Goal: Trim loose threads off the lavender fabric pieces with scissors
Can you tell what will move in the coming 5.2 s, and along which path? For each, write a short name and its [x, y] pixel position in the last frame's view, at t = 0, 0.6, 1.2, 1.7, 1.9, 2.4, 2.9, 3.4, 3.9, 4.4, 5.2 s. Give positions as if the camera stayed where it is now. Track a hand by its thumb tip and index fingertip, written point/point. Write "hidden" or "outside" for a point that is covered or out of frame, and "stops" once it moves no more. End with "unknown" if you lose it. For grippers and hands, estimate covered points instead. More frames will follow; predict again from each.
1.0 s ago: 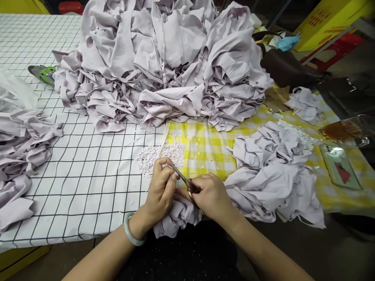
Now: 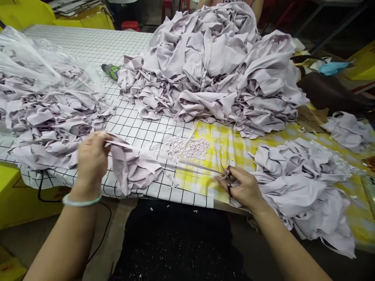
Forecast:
metal scissors with copper handles: [226, 179] [190, 167] [188, 153] [194, 142] [196, 147] [196, 143] [176, 156] [159, 167] [160, 176] [157, 151] [181, 168]
lavender fabric piece with straps: [135, 165] [130, 161] [129, 157] [129, 157] [128, 157] [129, 158] [131, 166] [131, 167] [120, 164] [121, 158] [137, 156]
left hand: [107, 135]/[114, 145] [176, 159]/[176, 164] [174, 155]/[173, 158] [178, 156]/[174, 159] [176, 149]/[172, 156] [176, 170]/[168, 170] [138, 122]/[141, 126] [110, 124]/[111, 127] [134, 159]/[139, 164] [137, 158]/[145, 169] [167, 152]/[170, 165]
right hand: [219, 177]/[225, 178] [188, 167]/[190, 170] [180, 161]/[182, 160] [178, 150]/[182, 152] [180, 154]/[185, 150] [182, 145]/[186, 146] unknown

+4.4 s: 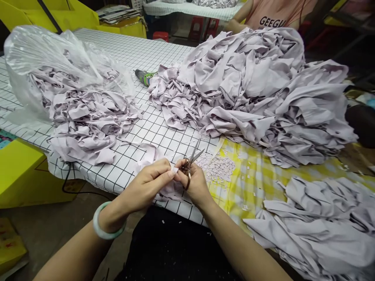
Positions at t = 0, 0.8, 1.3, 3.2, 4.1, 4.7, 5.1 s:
metal scissors with copper handles: [189, 164] [210, 186] [214, 187] [283, 187] outside [264, 256] [326, 226]
lavender fabric piece with straps: [155, 165] [171, 167] [176, 167] outside hidden hidden hidden
lavender fabric piece with straps: hidden hidden hidden hidden [349, 235] [362, 248] [309, 232]
left hand: [176, 171]/[180, 183] [201, 169]/[203, 183] [210, 173]/[211, 186] [348, 57]/outside outside/[349, 203] [305, 241]/[281, 235] [303, 221]/[290, 223]
right hand: [170, 169]/[177, 169] [196, 191]/[214, 197] [201, 191]/[219, 200] [271, 179]/[281, 178] [354, 212]/[367, 220] [247, 238]/[260, 251] [309, 223]/[325, 223]

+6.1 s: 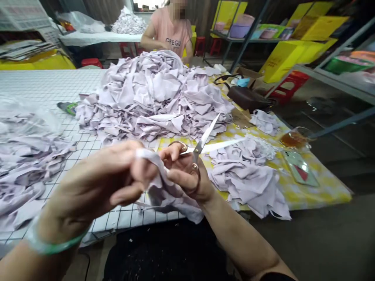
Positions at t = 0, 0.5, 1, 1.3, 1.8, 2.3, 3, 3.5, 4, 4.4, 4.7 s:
metal scissors with copper handles: [197, 151] [178, 159] [167, 173] [160, 186] [163, 184] [164, 183] [171, 182] [194, 192] [208, 208] [160, 204] [129, 213]
lavender fabric piece with straps: [170, 194] [166, 205] [159, 208] [154, 213] [158, 207] [159, 204] [165, 204] [155, 200] [135, 210] [116, 218] [108, 220]
right hand: [160, 173]/[171, 166] [158, 174]/[168, 170] [148, 194]/[155, 194] [141, 201]/[153, 199] [153, 195]/[172, 193] [154, 193]/[171, 193] [162, 187]/[179, 194] [185, 196]/[189, 190] [184, 206]/[189, 207] [153, 210]/[149, 209] [136, 204]/[131, 209]

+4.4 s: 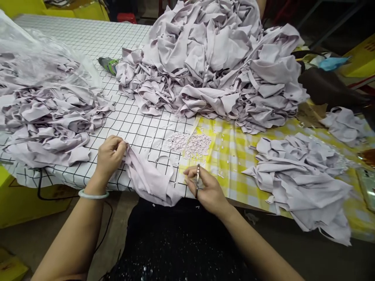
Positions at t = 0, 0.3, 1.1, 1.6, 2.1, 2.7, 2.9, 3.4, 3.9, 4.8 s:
metal scissors with copper handles: [198, 180] [164, 179] [163, 158] [144, 121] [134, 138] [184, 159] [188, 164] [191, 165] [193, 165] [209, 164]
lavender fabric piece with straps: [150, 180] [145, 180] [105, 145] [114, 138] [110, 149] [124, 150] [133, 150] [139, 147] [143, 148] [138, 152]
left hand: [125, 143]/[126, 148] [116, 134]/[119, 140] [128, 142]/[138, 144] [116, 148]/[125, 152] [93, 141]/[101, 154] [161, 146]/[169, 156] [173, 151]/[178, 161] [180, 152]/[183, 162] [182, 154]/[185, 164] [156, 148]/[157, 158]
right hand: [188, 183]/[187, 181] [171, 174]/[167, 177] [145, 157]/[150, 155] [128, 135]/[133, 125] [120, 141]/[123, 139] [170, 168]/[184, 166] [176, 175]/[194, 176] [178, 176]/[197, 176] [181, 173]/[199, 176] [189, 165]/[199, 160]

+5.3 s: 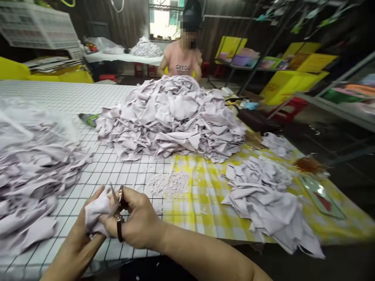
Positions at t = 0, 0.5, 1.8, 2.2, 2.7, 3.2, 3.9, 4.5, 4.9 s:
metal scissors with copper handles: [118, 208] [250, 175] [271, 186] [308, 181] [343, 204] [312, 208] [289, 162] outside [252, 178]
lavender fabric piece with straps: hidden hidden hidden hidden hidden [279, 209] [279, 188] [349, 186] [234, 218]
right hand: [104, 217]/[118, 208] [243, 175]/[247, 175] [267, 182]/[274, 179] [294, 182]/[303, 178] [309, 196]/[320, 195] [289, 208]/[299, 204] [283, 165]/[292, 162] [337, 143]/[344, 146] [241, 182]/[249, 178]

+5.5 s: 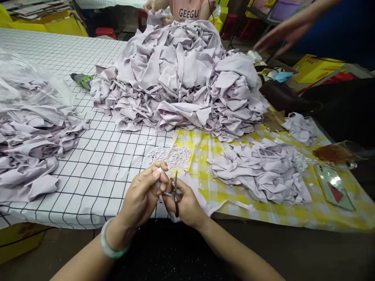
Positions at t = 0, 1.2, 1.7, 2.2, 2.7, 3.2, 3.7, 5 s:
metal scissors with copper handles: [175, 193] [185, 178] [190, 177] [235, 225] [252, 235] [214, 216] [193, 196] [190, 178]
lavender fabric piece with straps: [193, 197] [191, 197] [193, 196] [185, 187] [181, 196] [170, 201] [172, 200] [177, 187]
left hand: [160, 170]/[164, 181] [174, 168]/[178, 178] [181, 168]/[185, 176] [153, 161]/[158, 171] [174, 218]/[167, 226] [186, 223]/[192, 231] [175, 210]/[181, 221] [179, 166]/[184, 178]
right hand: [159, 198]/[170, 192] [172, 185]/[190, 188] [180, 180]/[197, 190] [224, 213]/[228, 210] [221, 232]/[235, 236] [193, 216]/[199, 208] [173, 202]/[180, 193] [179, 185]/[196, 187]

